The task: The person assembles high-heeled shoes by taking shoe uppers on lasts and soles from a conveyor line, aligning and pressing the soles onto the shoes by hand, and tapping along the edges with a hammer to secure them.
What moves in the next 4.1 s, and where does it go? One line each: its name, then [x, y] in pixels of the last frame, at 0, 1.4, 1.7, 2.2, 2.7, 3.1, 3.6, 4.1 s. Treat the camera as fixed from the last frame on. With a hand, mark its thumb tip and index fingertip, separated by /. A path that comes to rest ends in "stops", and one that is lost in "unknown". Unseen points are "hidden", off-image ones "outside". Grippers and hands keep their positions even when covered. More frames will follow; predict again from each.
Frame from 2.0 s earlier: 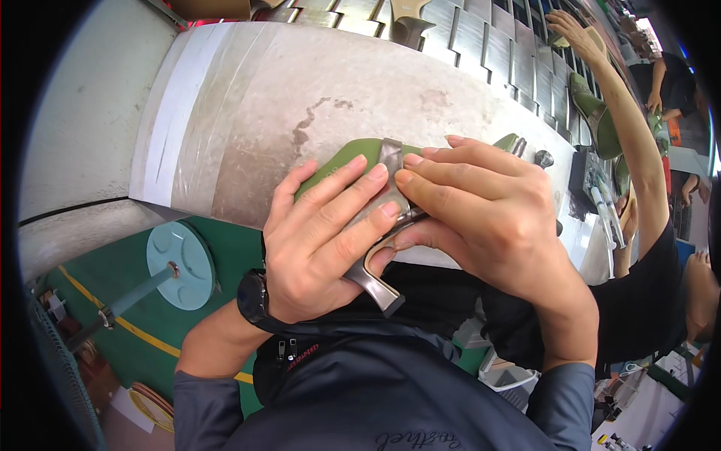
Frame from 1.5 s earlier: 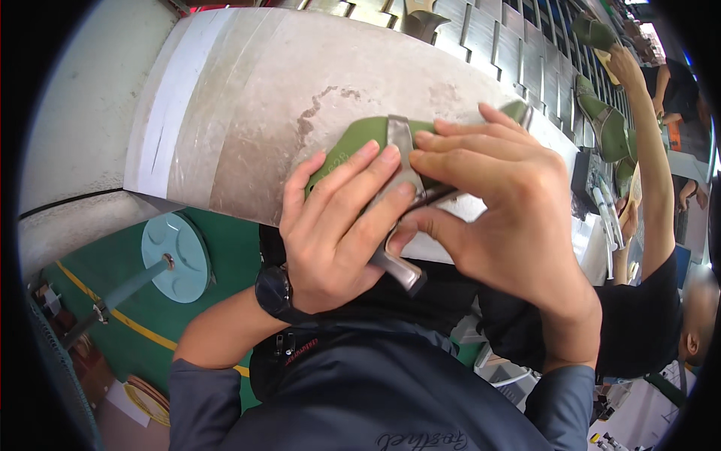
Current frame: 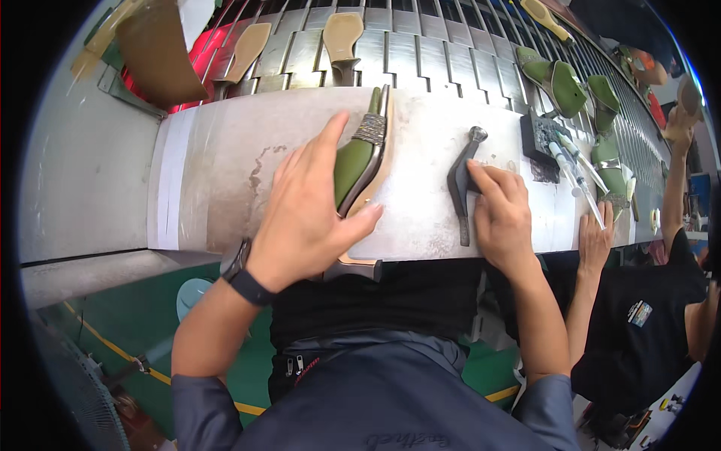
high-heeled shoe on green last with tan sole: [360, 169] [365, 162] [364, 165] [362, 171] [358, 172] [356, 175] [325, 198] [332, 179]
black cobbler's hammer: [462, 184] [455, 165] [446, 171] [449, 104] [440, 173] [379, 263] [372, 275] [364, 297]
left hand: [364, 200]/[341, 112] [354, 210]/[377, 115] [355, 213]/[373, 114] [352, 216]/[370, 118] [351, 207]/[365, 111] [353, 212]/[355, 114] [322, 196]/[326, 154] [326, 198]/[323, 154]
right hand: [487, 192]/[479, 161] [399, 195]/[397, 153] [426, 182]/[415, 163] [402, 117]/[404, 106] [397, 189]/[393, 153] [346, 255]/[353, 217] [343, 262]/[346, 223] [330, 295]/[329, 256]

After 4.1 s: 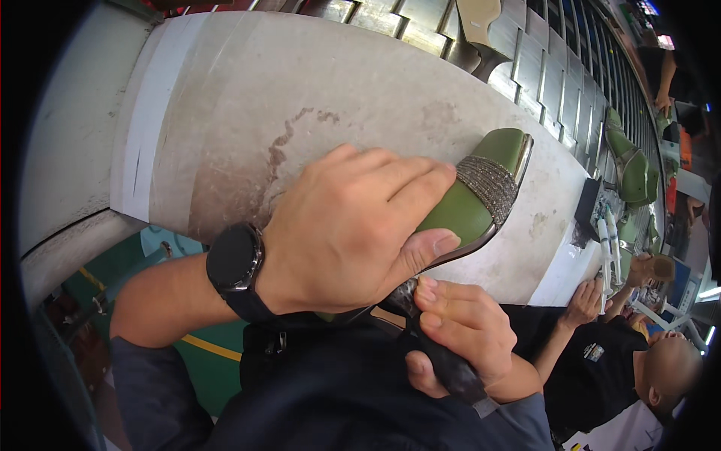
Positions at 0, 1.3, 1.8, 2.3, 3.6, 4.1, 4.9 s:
high-heeled shoe on green last with tan sole: [456, 214] [444, 209] [450, 155] [547, 343] [333, 199] [329, 186] [319, 189]
black cobbler's hammer: [442, 355] [565, 252] [549, 181] outside [453, 310] [464, 334] [415, 413]
left hand: [444, 239]/[446, 167] [434, 233]/[457, 137] [465, 189]/[450, 43] [549, 347]/[671, 277] [376, 286]/[351, 281] [352, 284]/[353, 291] [350, 278]/[346, 273]
right hand: [400, 344]/[424, 312] [535, 226]/[533, 200] [542, 145]/[525, 137] outside [436, 300]/[423, 269] [420, 332]/[424, 299] [364, 381]/[367, 364]

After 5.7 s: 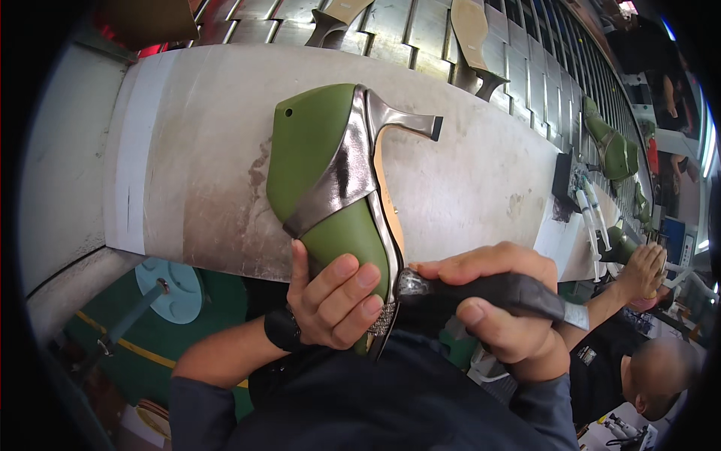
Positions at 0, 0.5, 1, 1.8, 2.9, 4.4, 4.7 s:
high-heeled shoe on green last with tan sole: [344, 203] [348, 211] [344, 210] [331, 196] [346, 203] [532, 42] [539, 38]
black cobbler's hammer: [496, 295] [484, 208] [484, 191] [476, 177] [467, 198] stops
left hand: [376, 298]/[373, 294] [382, 309]/[385, 305] [379, 302]/[383, 298] [372, 281]/[365, 270] [370, 291]/[369, 289] [274, 187]/[263, 159] [266, 188]/[256, 162]
right hand: [456, 307]/[446, 271] [437, 206]/[426, 185] [427, 194]/[417, 180] [418, 175]/[407, 172] [411, 197]/[402, 177] [535, 42]/[545, 50] [524, 44]/[541, 38]

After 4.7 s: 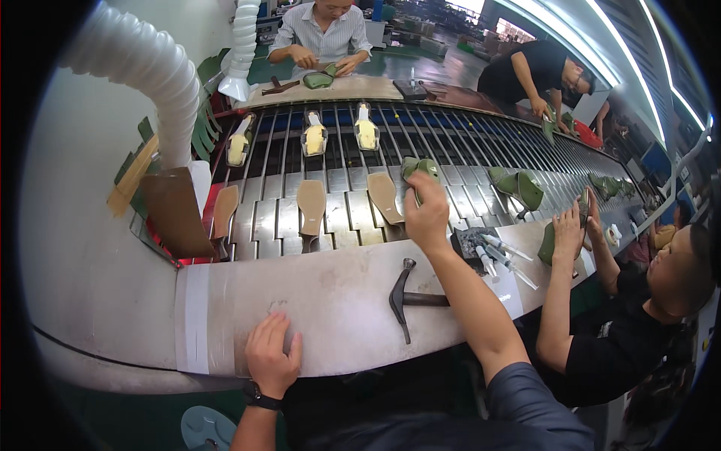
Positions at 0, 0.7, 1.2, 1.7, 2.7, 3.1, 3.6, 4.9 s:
high-heeled shoe on green last with tan sole: [419, 170] [434, 181] stops
silver-strapped shoe upper on green last: [366, 130] [366, 130] [367, 126] [310, 212] [272, 316] [267, 320] [266, 323] [262, 337]
tan sole with metallic high heel: [385, 198] [384, 198] [386, 194] [397, 203] [342, 271] [328, 276] [339, 278] [381, 349]
left hand: [295, 334]/[286, 319] [355, 181]/[339, 164] [378, 145]/[351, 127] [306, 266]/[268, 214] [276, 354]/[242, 346] [275, 358]/[239, 349] [264, 362]/[239, 354] [232, 287]/[247, 268]
right hand: [406, 187]/[415, 174] [395, 228]/[395, 214] [395, 235]/[390, 211] [406, 222]/[400, 210] [355, 281]/[347, 300] [348, 286]/[356, 312] [356, 309]/[357, 295] [394, 376]/[379, 376]

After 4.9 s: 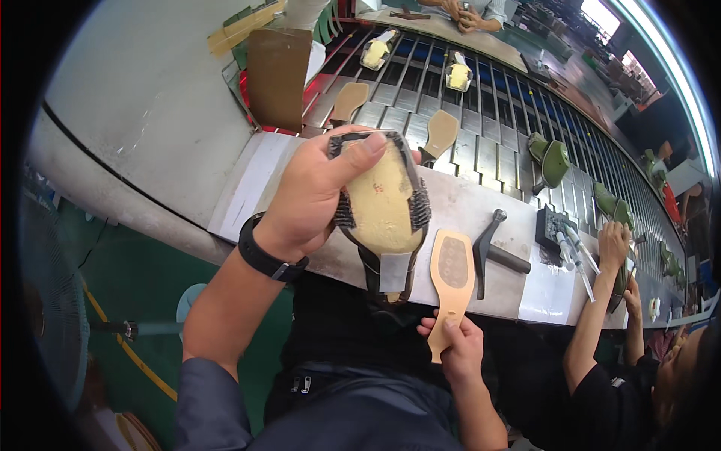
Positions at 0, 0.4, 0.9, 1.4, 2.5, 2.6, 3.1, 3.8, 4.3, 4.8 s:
silver-strapped shoe upper on green last: [383, 209] [395, 220] [398, 209] [397, 233] [376, 229] [374, 226] [363, 217] [364, 236] [354, 251] [311, 253]
tan sole with metallic high heel: [452, 284] [464, 331] [425, 286] [416, 294] [398, 296] [397, 293] [430, 246] [433, 231] [341, 300] [293, 307]
left hand: [383, 145]/[393, 140] [396, 168]/[407, 136] [348, 192]/[445, 191] [411, 335]/[444, 218] [378, 287]/[427, 217] [372, 273]/[426, 217] [344, 108]/[439, 138] [385, 166]/[433, 128] [282, 236]/[328, 225] [287, 246]/[284, 235]
right hand: [450, 316]/[433, 311] [455, 335]/[439, 325] [434, 302]/[402, 300] [423, 322]/[393, 318] [401, 319]/[379, 320] [399, 320]/[378, 324] [446, 252]/[415, 247] [454, 240]/[425, 233] [352, 324]/[354, 330] [293, 334]/[307, 327]

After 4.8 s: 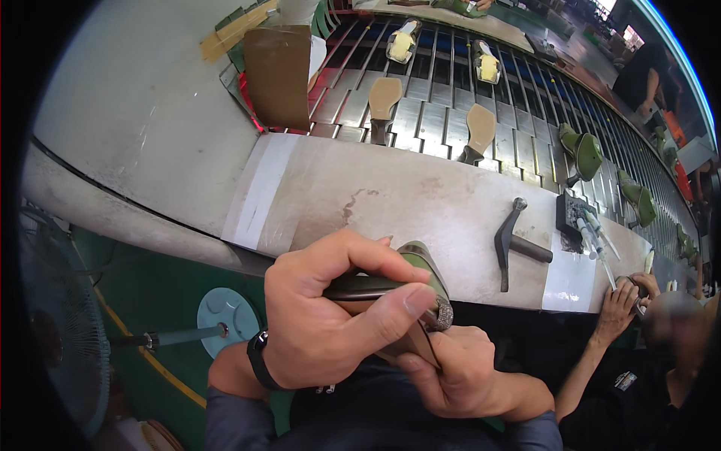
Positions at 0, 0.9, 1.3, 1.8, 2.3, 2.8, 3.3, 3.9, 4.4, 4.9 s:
silver-strapped shoe upper on green last: [417, 282] [379, 253] [380, 255] [431, 252] [420, 252] [389, 247] [379, 243] [379, 246] [389, 253] [386, 253]
tan sole with metallic high heel: [406, 336] [356, 289] [352, 288] [430, 281] [417, 267] [411, 286] [393, 278] [401, 266] [413, 265] [410, 265]
left hand: [419, 290]/[398, 272] [346, 220]/[313, 203] [323, 213]/[296, 200] [439, 296]/[455, 191] [327, 166]/[381, 180] [366, 163]/[416, 203] [355, 177]/[414, 212] [411, 167]/[419, 183] [428, 169]/[428, 176] [426, 168]/[423, 174]
right hand: [392, 354]/[405, 346] [391, 320]/[404, 309] [385, 301]/[404, 298] [426, 286]/[450, 213] [477, 309]/[480, 276] [432, 286]/[427, 253] [413, 267]/[411, 237] [413, 213]/[416, 192] [398, 210]/[412, 199] [392, 221]/[410, 195]

